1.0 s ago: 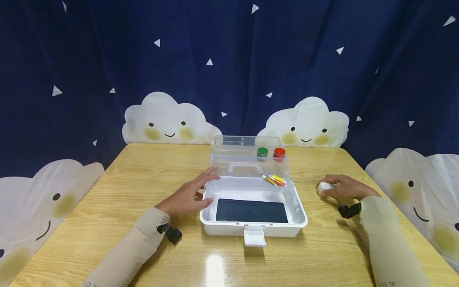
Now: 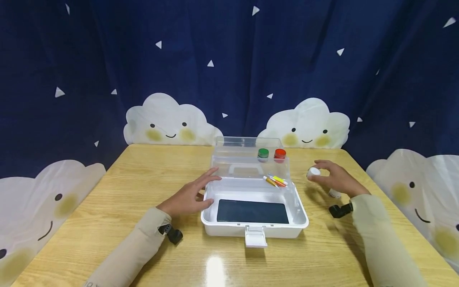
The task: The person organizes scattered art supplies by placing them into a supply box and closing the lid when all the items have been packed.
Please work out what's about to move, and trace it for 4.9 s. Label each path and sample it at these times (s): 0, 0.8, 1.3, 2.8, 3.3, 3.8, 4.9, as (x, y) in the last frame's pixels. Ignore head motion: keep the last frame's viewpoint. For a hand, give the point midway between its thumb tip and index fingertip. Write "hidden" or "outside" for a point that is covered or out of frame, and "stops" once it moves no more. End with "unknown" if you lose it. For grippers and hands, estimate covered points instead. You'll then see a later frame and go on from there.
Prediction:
small white-lidded paint jar: (313, 173) (307, 162) (297, 152) (260, 144) (249, 148) (247, 149) (246, 153)
right hand: (311, 172) (304, 163) (295, 153) (258, 146) (249, 151) (246, 153) (245, 155)

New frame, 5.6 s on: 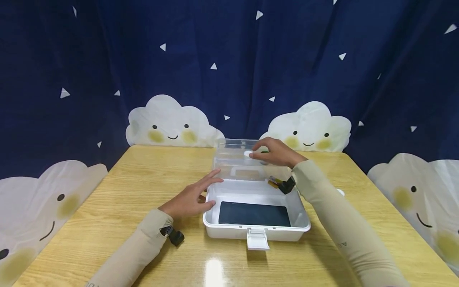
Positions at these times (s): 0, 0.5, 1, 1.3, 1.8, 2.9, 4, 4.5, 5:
right hand: (254, 155) (267, 154) (284, 155) (293, 157) (304, 160) (328, 173) (333, 188) (333, 193) (334, 197)

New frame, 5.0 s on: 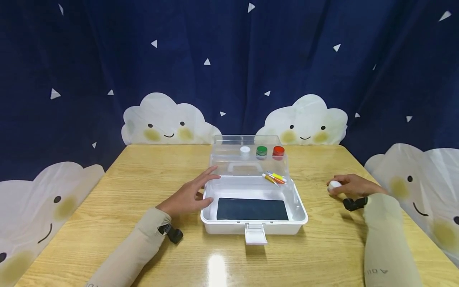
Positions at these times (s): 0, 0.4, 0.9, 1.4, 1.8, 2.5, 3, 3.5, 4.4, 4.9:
small white-lidded paint jar: (334, 187) (333, 184) (328, 176) (320, 168) (314, 162) (302, 159) (297, 157) (281, 154) (254, 145) (241, 144)
right hand: (331, 190) (330, 186) (324, 178) (316, 168) (311, 162) (299, 160) (294, 156) (278, 155) (251, 148) (238, 148)

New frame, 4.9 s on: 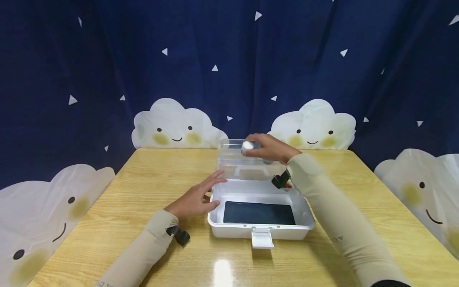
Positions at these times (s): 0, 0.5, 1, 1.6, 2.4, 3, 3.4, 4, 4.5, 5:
small white-lidded paint jar: (247, 147) (238, 148) (233, 150) (231, 152) (228, 154) stops
right hand: (245, 151) (236, 153) (230, 155) (228, 156) (225, 155) (225, 155) (225, 155) (232, 154) (249, 152) (267, 149)

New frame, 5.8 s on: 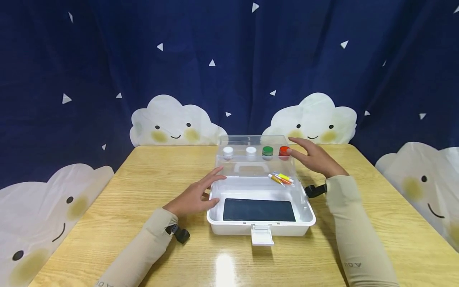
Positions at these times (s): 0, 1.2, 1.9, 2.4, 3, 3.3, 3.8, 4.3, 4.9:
left hand: (225, 189) (214, 167) (212, 150) (214, 152) (218, 153) (216, 153) (215, 156) (221, 162) (222, 163)
right hand: (290, 145) (300, 148) (300, 149) (297, 149) (292, 153) (295, 155) (293, 158) (290, 164) (290, 164)

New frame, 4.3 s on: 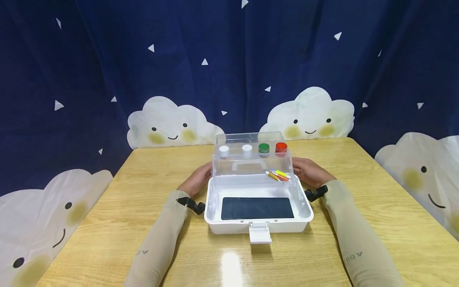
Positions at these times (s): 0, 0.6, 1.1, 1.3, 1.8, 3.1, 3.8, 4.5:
white supply box with clear hinged lid: (255, 184) (255, 184) (255, 183) (255, 184) (255, 183) (254, 175) stops
left hand: (217, 161) (218, 163) (217, 162) (217, 162) (216, 158) (216, 149) (212, 144) (209, 141)
right hand: (287, 160) (287, 161) (287, 160) (287, 159) (288, 155) (289, 145) (292, 139) (296, 134)

